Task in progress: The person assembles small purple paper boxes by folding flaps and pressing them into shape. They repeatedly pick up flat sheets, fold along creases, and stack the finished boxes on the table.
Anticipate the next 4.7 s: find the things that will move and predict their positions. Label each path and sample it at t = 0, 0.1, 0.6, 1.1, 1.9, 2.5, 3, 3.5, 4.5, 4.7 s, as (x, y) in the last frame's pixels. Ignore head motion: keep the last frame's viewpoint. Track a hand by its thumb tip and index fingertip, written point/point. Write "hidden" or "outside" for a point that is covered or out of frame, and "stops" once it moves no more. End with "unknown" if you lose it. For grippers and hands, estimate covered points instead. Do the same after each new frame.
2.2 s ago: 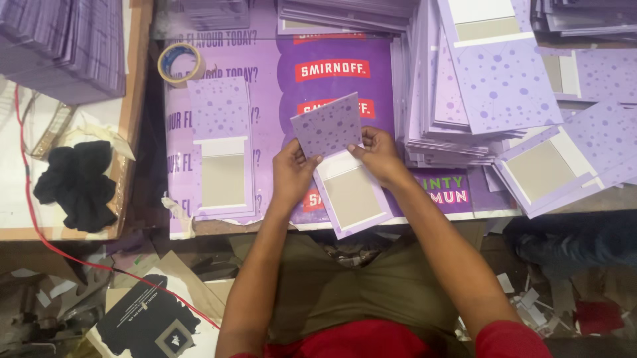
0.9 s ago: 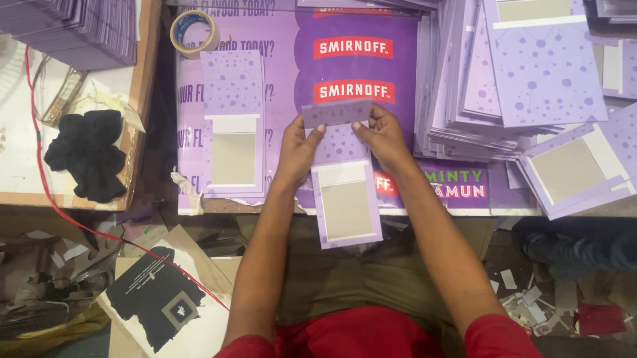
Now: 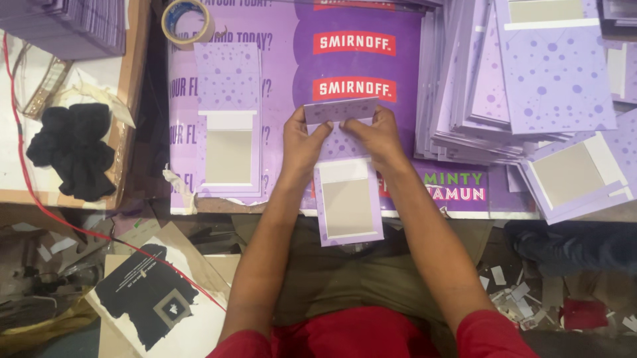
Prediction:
purple dotted box sheet with grey panel: (346, 171) (346, 172) (343, 170) (340, 167) (342, 175) (286, 133) (225, 121) stops
purple dotted box sheet with white panel: (552, 38) (552, 38) (552, 38) (552, 38) (552, 38) (552, 38) (552, 38) (543, 26) (336, 168) (336, 171)
left hand: (329, 126)/(326, 112) (330, 125)/(327, 112) (330, 121)/(327, 105) (319, 123)/(322, 111) (307, 129)/(312, 122) (246, 134)/(231, 108) (215, 101)/(199, 82) outside (349, 217)/(344, 212) (322, 122)/(307, 101)
right hand: (345, 124)/(346, 113) (344, 123)/(344, 113) (351, 118)/(347, 111) (355, 118)/(350, 113) (365, 113)/(356, 113) (360, 114)/(363, 99) (355, 118)/(355, 102) (357, 115)/(358, 99) (350, 135)/(347, 116) (348, 127)/(345, 115)

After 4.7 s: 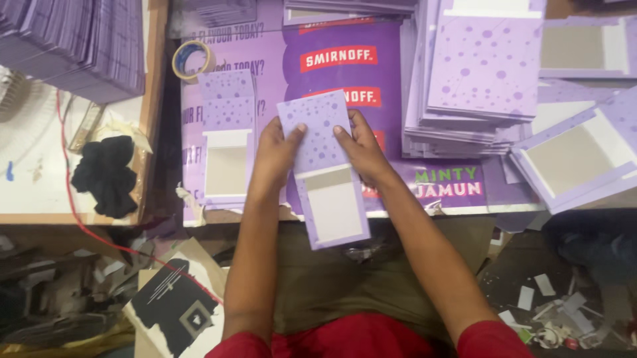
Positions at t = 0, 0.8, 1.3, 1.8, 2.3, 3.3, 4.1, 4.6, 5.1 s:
purple dotted box sheet with white panel: (323, 170) (336, 179) (329, 154) (331, 151) (332, 155) (331, 139) stops
left hand: (306, 127)/(294, 110) (312, 139)/(316, 128) (307, 131)/(305, 118) (314, 137)/(315, 121) (316, 145)/(313, 117) (317, 140)/(317, 125) (320, 138)/(325, 131) (318, 140)/(326, 134) (306, 142)/(320, 135)
right hand: (335, 130)/(332, 120) (347, 135)/(344, 122) (343, 133)/(339, 122) (345, 135)/(343, 116) (345, 142)/(343, 116) (347, 134)/(341, 133) (340, 137)/(335, 131) (355, 135)/(349, 137) (360, 136)/(350, 126)

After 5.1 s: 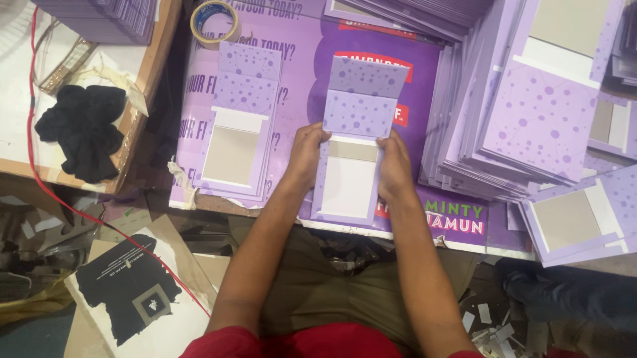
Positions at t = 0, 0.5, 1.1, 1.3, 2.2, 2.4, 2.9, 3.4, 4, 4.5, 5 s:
purple dotted box sheet with white panel: (355, 140) (355, 143) (355, 143) (356, 143) (348, 165) (355, 149) (361, 146) stops
left hand: (326, 135)/(342, 131) (335, 137)/(343, 126) (328, 136)/(340, 129) (326, 133)/(333, 128) (348, 149)/(345, 135) (343, 143)/(345, 125) (335, 138)/(347, 126) (332, 137)/(344, 125) (331, 138)/(342, 129) (321, 134)/(321, 125) (333, 137)/(343, 130)
right hand: (382, 142)/(373, 130) (373, 143)/(366, 129) (375, 141)/(369, 129) (377, 141)/(370, 128) (362, 147)/(356, 139) (371, 144)/(366, 136) (390, 144)/(377, 141) (390, 143)/(374, 137) (388, 142)/(373, 139) (384, 143)/(366, 140) (386, 146)/(374, 143)

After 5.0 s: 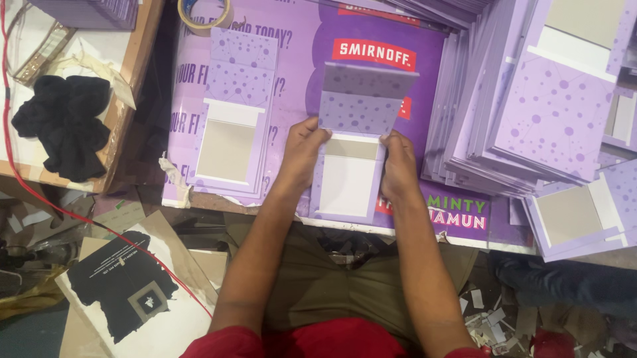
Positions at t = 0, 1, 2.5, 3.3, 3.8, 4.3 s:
purple dotted box sheet with white panel: (354, 139) (351, 165) (229, 113) (244, 116) stops
pinkish purple dotted box sheet: (570, 68) (570, 68) (570, 68) (542, 70) (528, 51) (561, 59)
left hand: (329, 133)/(340, 125) (331, 130)/(333, 130) (211, 101)/(198, 99) (519, 81)/(492, 68) (510, 57)/(497, 52) (522, 61)/(506, 54)
right hand: (384, 140)/(372, 137) (379, 140)/(372, 129) (370, 129)/(363, 116) (378, 127)/(369, 118) (383, 121)/(371, 117) (377, 124)/(367, 119)

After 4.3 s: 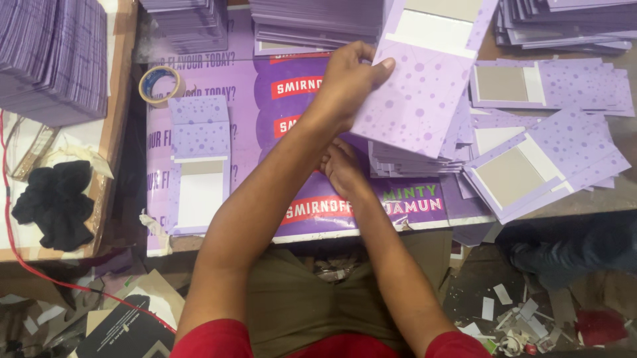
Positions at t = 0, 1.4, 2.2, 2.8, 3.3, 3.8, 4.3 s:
pinkish purple dotted box sheet: (426, 52) (348, 32) (314, 185) (318, 179) (324, 179) (314, 175) (318, 171)
black cloth: (56, 203) (56, 203) (56, 203) (226, 176) (291, 118) (309, 159) (328, 182)
left hand: (393, 61)/(385, 59) (317, 57)/(318, 39) (209, 185)/(212, 182) (260, 215)/(261, 194) (309, 115)/(291, 111) (303, 166)/(309, 144) (323, 191)/(316, 182)
right hand: (324, 142)/(315, 141) (439, 154)/(403, 147) (360, 218)/(351, 207) (370, 216)/(358, 214) (365, 214)/(352, 214) (365, 216)/(352, 219) (349, 234)/(332, 208)

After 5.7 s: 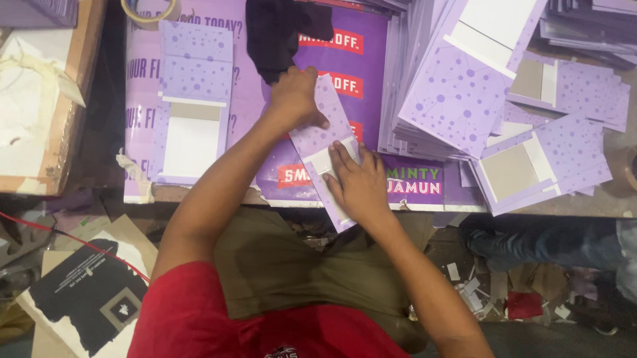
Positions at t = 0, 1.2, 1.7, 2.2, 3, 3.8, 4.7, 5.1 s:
pinkish purple dotted box sheet: (329, 154) (326, 162) (325, 160) (329, 165) (321, 160) (329, 175) (331, 170) (322, 162)
left hand: (325, 124)/(312, 74) (322, 153)/(332, 86) (305, 157)/(312, 82) (315, 145)/(334, 96) (339, 145)/(353, 68) (330, 136)/(330, 104) (308, 114)/(302, 105) (302, 110)/(292, 94)
right hand: (327, 176)/(334, 146) (322, 174)/(320, 157) (316, 177)/(313, 155) (318, 178)/(313, 156) (330, 169)/(336, 143) (327, 172)/(330, 144) (317, 157)/(320, 125) (319, 141)/(318, 118)

